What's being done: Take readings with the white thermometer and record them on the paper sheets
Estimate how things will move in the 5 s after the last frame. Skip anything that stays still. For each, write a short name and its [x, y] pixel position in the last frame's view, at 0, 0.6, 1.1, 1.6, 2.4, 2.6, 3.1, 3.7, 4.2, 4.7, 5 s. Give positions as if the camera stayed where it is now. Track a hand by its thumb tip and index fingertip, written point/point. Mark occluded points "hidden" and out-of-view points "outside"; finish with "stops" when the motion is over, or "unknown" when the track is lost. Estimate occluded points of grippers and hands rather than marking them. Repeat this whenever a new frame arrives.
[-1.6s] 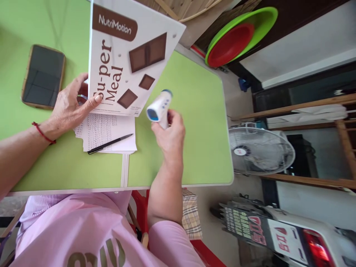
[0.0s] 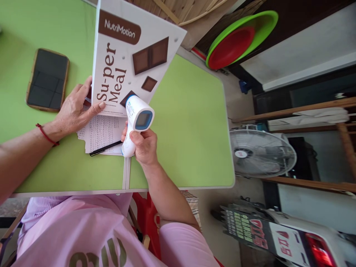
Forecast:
white and blue infrared thermometer: [136, 122] [136, 123] [172, 110] [149, 124] [155, 126] stops
white NutriMotion Super Meal box: [132, 60] [132, 60] [136, 67] [134, 77] stops
black pen: [111, 145] [111, 145] [111, 145] [111, 145] [162, 148] [146, 139] [143, 140] [142, 140] [142, 140] [145, 140] [145, 140]
left hand: [106, 106]/[102, 88] [107, 107]/[101, 86] [109, 112]/[99, 79] [110, 116]/[106, 91] [104, 128]/[98, 89] [103, 128]/[98, 91] [102, 128]/[99, 91] [104, 127]/[98, 93] [110, 128]/[99, 89] [104, 129]/[102, 89] [104, 129]/[101, 88]
right hand: [128, 130]/[125, 132] [127, 131]/[124, 131] [160, 124]/[169, 110] [150, 129]/[149, 115] [133, 138]/[136, 138] [121, 134]/[124, 133] [122, 131]/[124, 136] [121, 131]/[124, 136] [122, 131]/[125, 136] [122, 131]/[126, 136] [125, 130]/[127, 136]

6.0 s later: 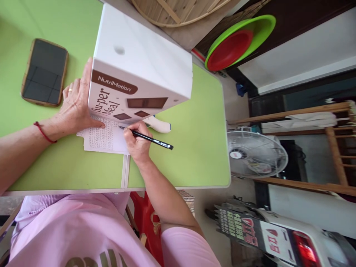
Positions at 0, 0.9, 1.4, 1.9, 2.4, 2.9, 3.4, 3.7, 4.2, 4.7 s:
white and blue infrared thermometer: [156, 124] [156, 124] [156, 124] [156, 124] [172, 107] [133, 126] [135, 127] [135, 127] [135, 126] [188, 111]
white NutriMotion Super Meal box: [139, 70] [139, 70] [139, 70] [138, 70] [137, 62] [134, 57] [133, 58] [134, 58] [134, 59] [135, 62]
black pen: [146, 137] [144, 137] [151, 144] [113, 140] stops
left hand: [102, 126]/[99, 85] [109, 128]/[100, 81] [101, 127]/[99, 82] [112, 114]/[102, 79] [114, 106]/[94, 73] [108, 102]/[99, 79] [108, 104]/[101, 78] [109, 104]/[100, 78] [109, 108]/[99, 79] [109, 109]/[97, 79]
right hand: [126, 128]/[128, 134] [125, 128]/[127, 134] [130, 130]/[132, 132] [134, 138]/[127, 137] [156, 123]/[168, 111] [119, 139]/[122, 137] [121, 137]/[121, 139] [120, 137]/[118, 136] [120, 137]/[120, 137] [167, 122]/[168, 114]

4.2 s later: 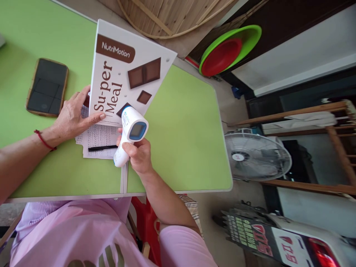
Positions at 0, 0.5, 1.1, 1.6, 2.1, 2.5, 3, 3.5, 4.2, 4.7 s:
white and blue infrared thermometer: [131, 133] [181, 117] [146, 131] [151, 129] stops
white NutriMotion Super Meal box: [127, 74] [129, 76] [131, 92] [132, 86] [133, 79] stops
black pen: [110, 147] [110, 147] [110, 147] [112, 145] [154, 144] [140, 144] stops
left hand: [107, 116]/[98, 90] [107, 118]/[96, 90] [104, 125]/[99, 99] unknown
right hand: [118, 143]/[119, 143] [163, 128]/[164, 120] [150, 135]/[144, 124] [128, 143]/[121, 143] [130, 137]/[128, 135] [118, 136]/[121, 138] [117, 136]/[119, 138] [119, 136]/[121, 139] [121, 136]/[122, 139] [122, 135]/[123, 140]

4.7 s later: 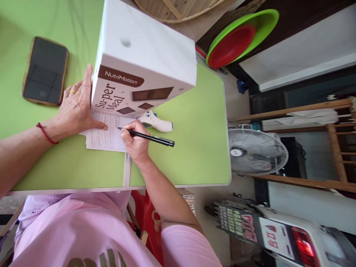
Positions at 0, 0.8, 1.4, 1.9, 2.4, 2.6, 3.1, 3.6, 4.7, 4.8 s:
white and blue infrared thermometer: [156, 122] [156, 122] [156, 122] [156, 122] [156, 122] [156, 122] [150, 118] [175, 111] [135, 118] [135, 118]
white NutriMotion Super Meal box: [142, 62] [142, 62] [142, 62] [142, 62] [141, 62] [141, 61] [136, 54] [135, 52] [133, 47] [133, 47]
black pen: [146, 136] [151, 137] [148, 136] [160, 145] [122, 145] [113, 143] [109, 134] stops
left hand: [115, 127]/[96, 82] [113, 128]/[99, 80] [118, 127]/[99, 83] [108, 129]/[103, 82] [113, 108]/[91, 60] [111, 106]/[86, 59] [113, 98]/[90, 67] [102, 94]/[97, 82] [103, 101]/[97, 84] [103, 101]/[97, 84]
right hand: [125, 128]/[126, 133] [128, 128]/[128, 132] [125, 128]/[126, 131] [136, 127]/[135, 126] [132, 135]/[124, 136] [128, 136]/[120, 136] [149, 126]/[149, 111] [153, 123]/[153, 115] [121, 129]/[122, 131] [121, 129]/[122, 131]

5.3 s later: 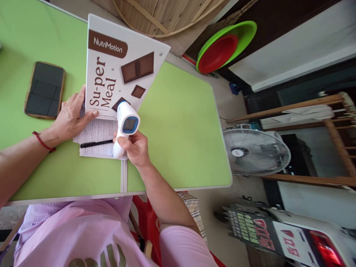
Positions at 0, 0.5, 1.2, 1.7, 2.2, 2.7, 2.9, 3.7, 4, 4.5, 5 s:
white and blue infrared thermometer: [126, 128] [126, 128] [158, 117] [143, 125] [148, 128] stops
white NutriMotion Super Meal box: [122, 68] [122, 68] [127, 77] [125, 79] [127, 79] stops
black pen: [103, 142] [103, 142] [103, 142] [103, 142] [110, 135] [139, 142] [137, 142] [137, 143] [136, 143] [138, 143] [140, 142]
left hand: [100, 112]/[94, 96] [99, 113]/[94, 96] [99, 116]/[96, 95] [102, 116]/[96, 101] [97, 120]/[96, 106] [103, 132]/[97, 101] [103, 132]/[98, 101] [102, 133]/[99, 100] [103, 134]/[97, 100] [103, 133]/[99, 100] [107, 133]/[97, 101]
right hand: [114, 137]/[117, 136] [115, 138]/[118, 136] [153, 128]/[158, 113] [144, 132]/[141, 119] [120, 138]/[118, 138] [118, 135]/[119, 137] [118, 135]/[119, 140] [118, 135]/[120, 140] [117, 135]/[120, 141] [119, 135]/[121, 140] [121, 135]/[123, 140]

